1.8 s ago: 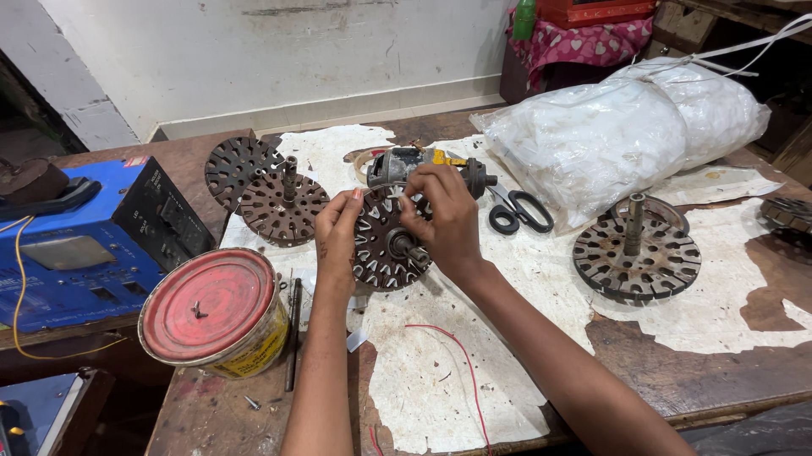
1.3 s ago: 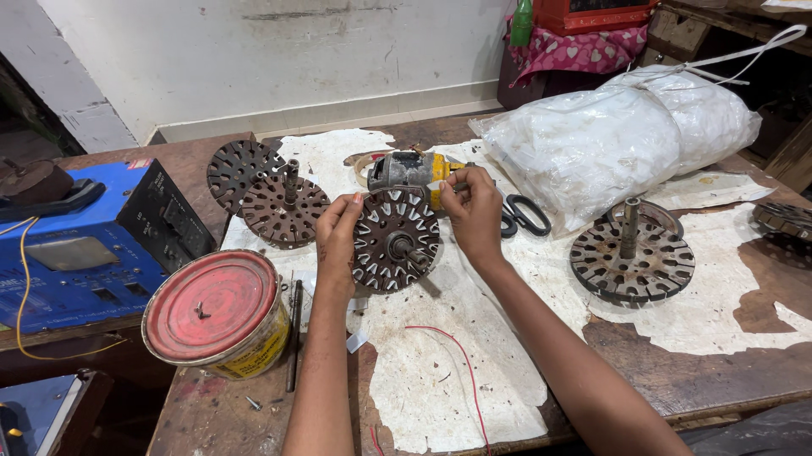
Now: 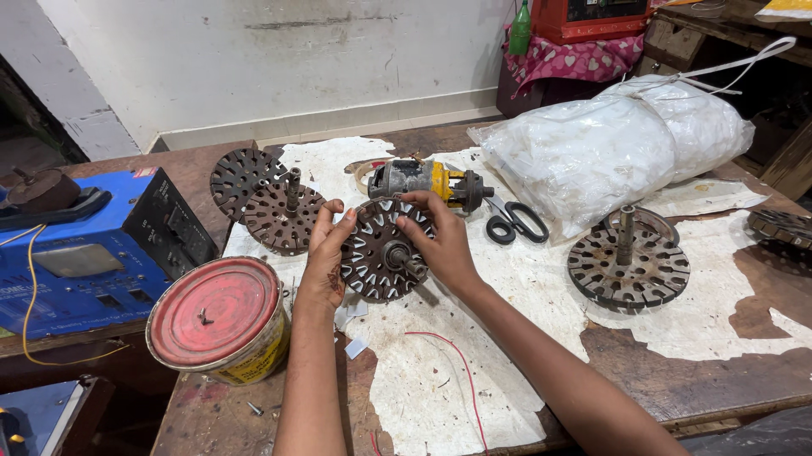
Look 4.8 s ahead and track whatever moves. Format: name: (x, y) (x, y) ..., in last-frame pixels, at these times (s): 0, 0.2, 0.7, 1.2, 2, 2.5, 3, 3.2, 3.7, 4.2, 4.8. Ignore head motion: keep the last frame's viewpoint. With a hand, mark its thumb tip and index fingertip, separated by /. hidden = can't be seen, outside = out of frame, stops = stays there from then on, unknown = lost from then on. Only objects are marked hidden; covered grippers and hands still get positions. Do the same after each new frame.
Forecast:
slotted metal stator with shaft and white insulation inserts: (388, 251) (394, 250) (405, 246) stops
left hand: (352, 211)/(343, 209) (362, 213)/(351, 210) (374, 217)/(358, 210) (373, 209)/(361, 212) (380, 211)/(365, 213) (383, 210)/(365, 214) (382, 211)/(364, 215) (383, 211)/(365, 214) (383, 207)/(368, 196) (381, 207)/(360, 216) (383, 207)/(368, 207)
right hand: (398, 221)/(403, 201) (408, 215)/(409, 199) (411, 207)/(410, 189) (405, 219)/(410, 206) (397, 220)/(409, 205) (398, 220)/(408, 208) (398, 222)/(403, 211) (399, 221)/(404, 212) stops

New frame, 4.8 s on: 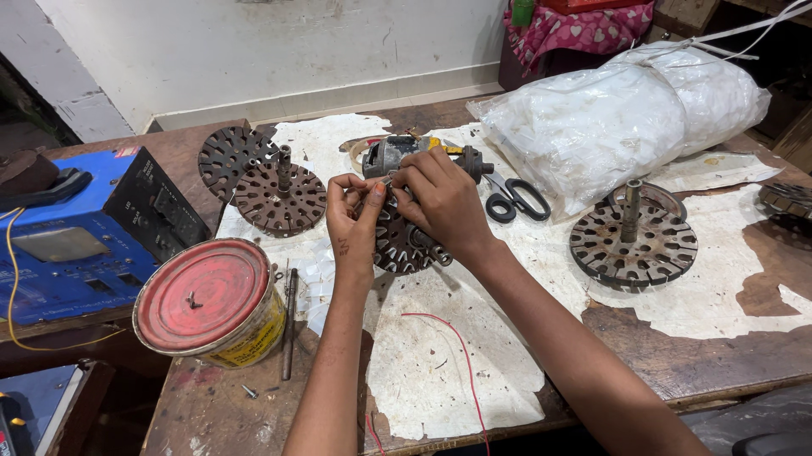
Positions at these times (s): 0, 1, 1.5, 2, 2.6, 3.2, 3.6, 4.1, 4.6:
small white insulation piece: hidden hidden hidden (397, 185) (395, 177) (407, 163) hidden hidden hidden
left hand: (380, 186)/(364, 185) (383, 185)/(394, 181) (380, 185)/(391, 187) (385, 186)/(395, 187) (389, 186)/(395, 183) (342, 192)/(351, 207) (352, 191)/(355, 209) (388, 196)/(385, 207) (375, 192)/(371, 198)
right hand: (397, 192)/(403, 182) (400, 190)/(406, 180) (392, 193)/(402, 182) (401, 191)/(413, 181) (402, 195)/(404, 181) (415, 178)/(425, 171) (443, 204)/(444, 195) (438, 207)/(435, 197) (422, 181)/(411, 178)

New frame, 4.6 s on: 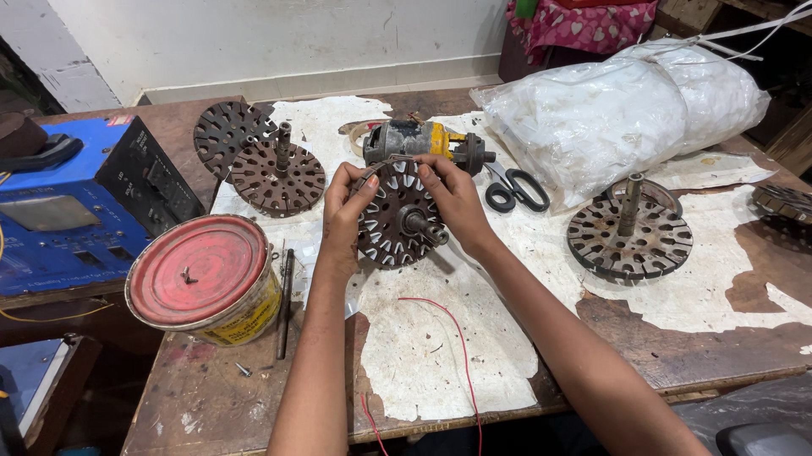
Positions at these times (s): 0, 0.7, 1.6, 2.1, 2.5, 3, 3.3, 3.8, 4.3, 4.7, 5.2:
left hand: (375, 176)/(370, 182) (387, 176)/(402, 171) (387, 177)/(393, 172) (382, 176)/(392, 170) (383, 186)/(376, 162) (400, 191)/(384, 156) (401, 191)/(386, 159) (406, 188)/(386, 164) (401, 187)/(382, 167) stops
right hand: (422, 167)/(411, 164) (412, 178)/(419, 166) (409, 174)/(404, 148) (397, 175)/(397, 132) (390, 156)/(386, 124) (385, 153)/(410, 158) (390, 160)/(409, 156) (392, 159)/(394, 152) stops

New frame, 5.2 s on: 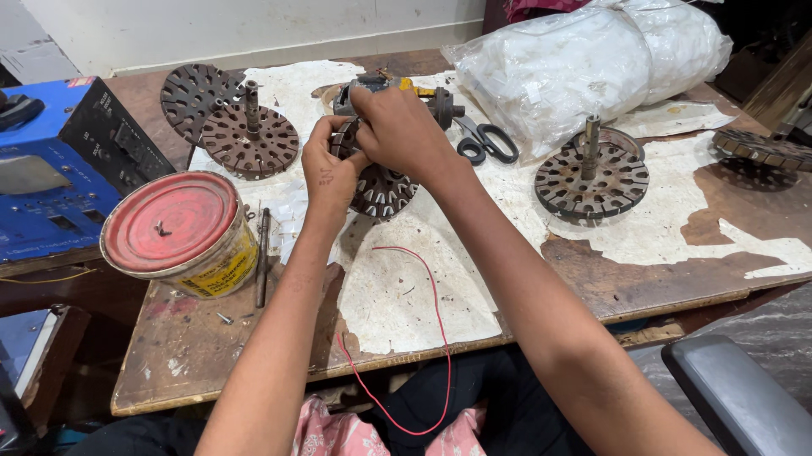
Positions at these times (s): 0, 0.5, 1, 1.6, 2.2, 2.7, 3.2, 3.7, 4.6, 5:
slotted metal stator with shaft and white insulation inserts: (377, 168) (378, 169) (377, 169) (362, 176) (361, 179) (365, 181) (373, 177) (365, 181) stops
left hand: (374, 151)/(358, 127) (373, 148)/(353, 129) (373, 152)/(359, 126) (354, 163)/(330, 140) (346, 173)/(319, 152) (330, 153)/(321, 134) (326, 147)/(341, 136) (310, 139)/(329, 129) (302, 142)/(328, 133) (306, 143)/(332, 138)
right hand: (367, 122)/(373, 115) (363, 122)/(381, 113) (361, 125)/(379, 129) (363, 97)/(375, 114) (426, 157)/(435, 169) (370, 143)/(373, 129) (369, 138)/(369, 105) (344, 162)/(343, 141) (347, 170)/(346, 142) (331, 150)/(344, 125)

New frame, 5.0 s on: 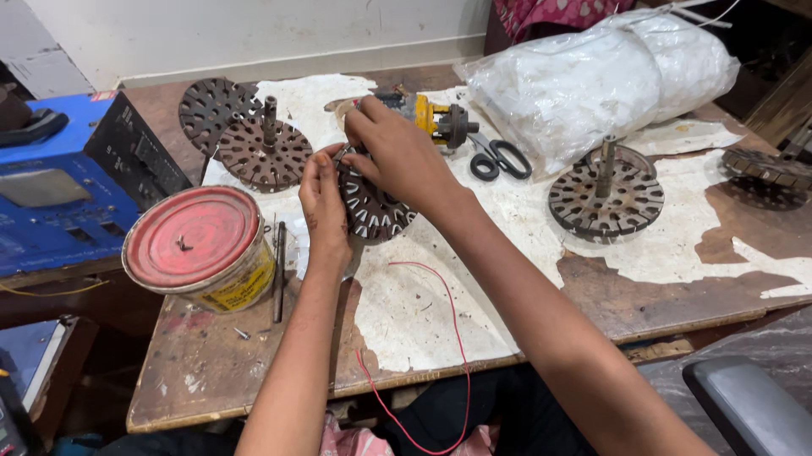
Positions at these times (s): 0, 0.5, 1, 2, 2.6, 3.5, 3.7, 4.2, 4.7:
slotted metal stator with shaft and white insulation inserts: (376, 193) (375, 189) (382, 182) (378, 170) stops
left hand: (319, 157)/(344, 151) (316, 145)/(338, 144) (339, 128)/(365, 134) (332, 141)/(334, 137) (339, 134)/(352, 123) (347, 132)/(354, 126) (343, 131)/(348, 124) (349, 133)/(354, 127) (351, 132)/(357, 126)
right hand: (345, 164)/(359, 140) (347, 154)/(359, 134) (366, 136)/(381, 117) (352, 102)/(375, 102) (360, 125)/(367, 108) (364, 134)/(373, 124) (360, 130)/(366, 122) (362, 130)/(371, 118) (365, 134)/(381, 124)

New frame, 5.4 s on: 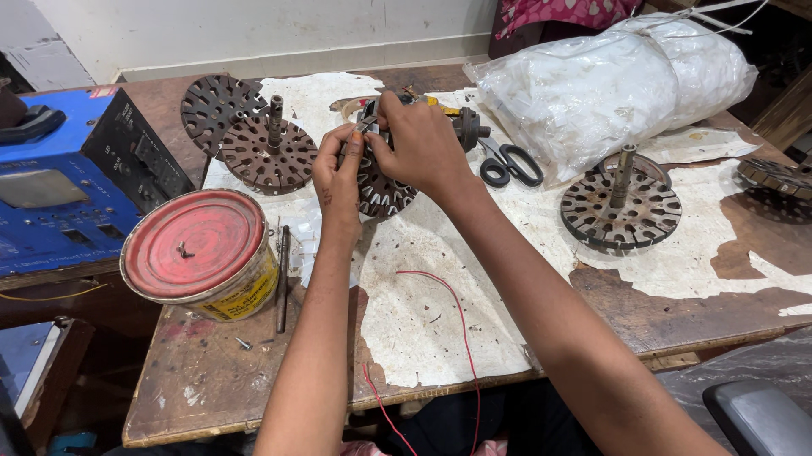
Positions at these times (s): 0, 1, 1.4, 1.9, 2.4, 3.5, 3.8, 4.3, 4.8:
small white insulation piece: hidden (365, 130) (367, 128) (465, 121) hidden hidden hidden hidden hidden
left hand: (356, 133)/(363, 128) (358, 135)/(363, 122) (359, 137)/(364, 127) (321, 140)/(333, 135) (317, 149)/(325, 144) (340, 145)/(363, 158) (338, 147)/(365, 141) (330, 147)/(360, 143) (332, 140)/(356, 151)
right hand: (372, 136)/(387, 119) (368, 137)/(389, 138) (381, 134)/(391, 138) (464, 127)/(453, 147) (426, 164)/(433, 185) (420, 148)/(422, 137) (407, 136)/(410, 126) (361, 150)/(376, 147) (359, 154)/(370, 132)

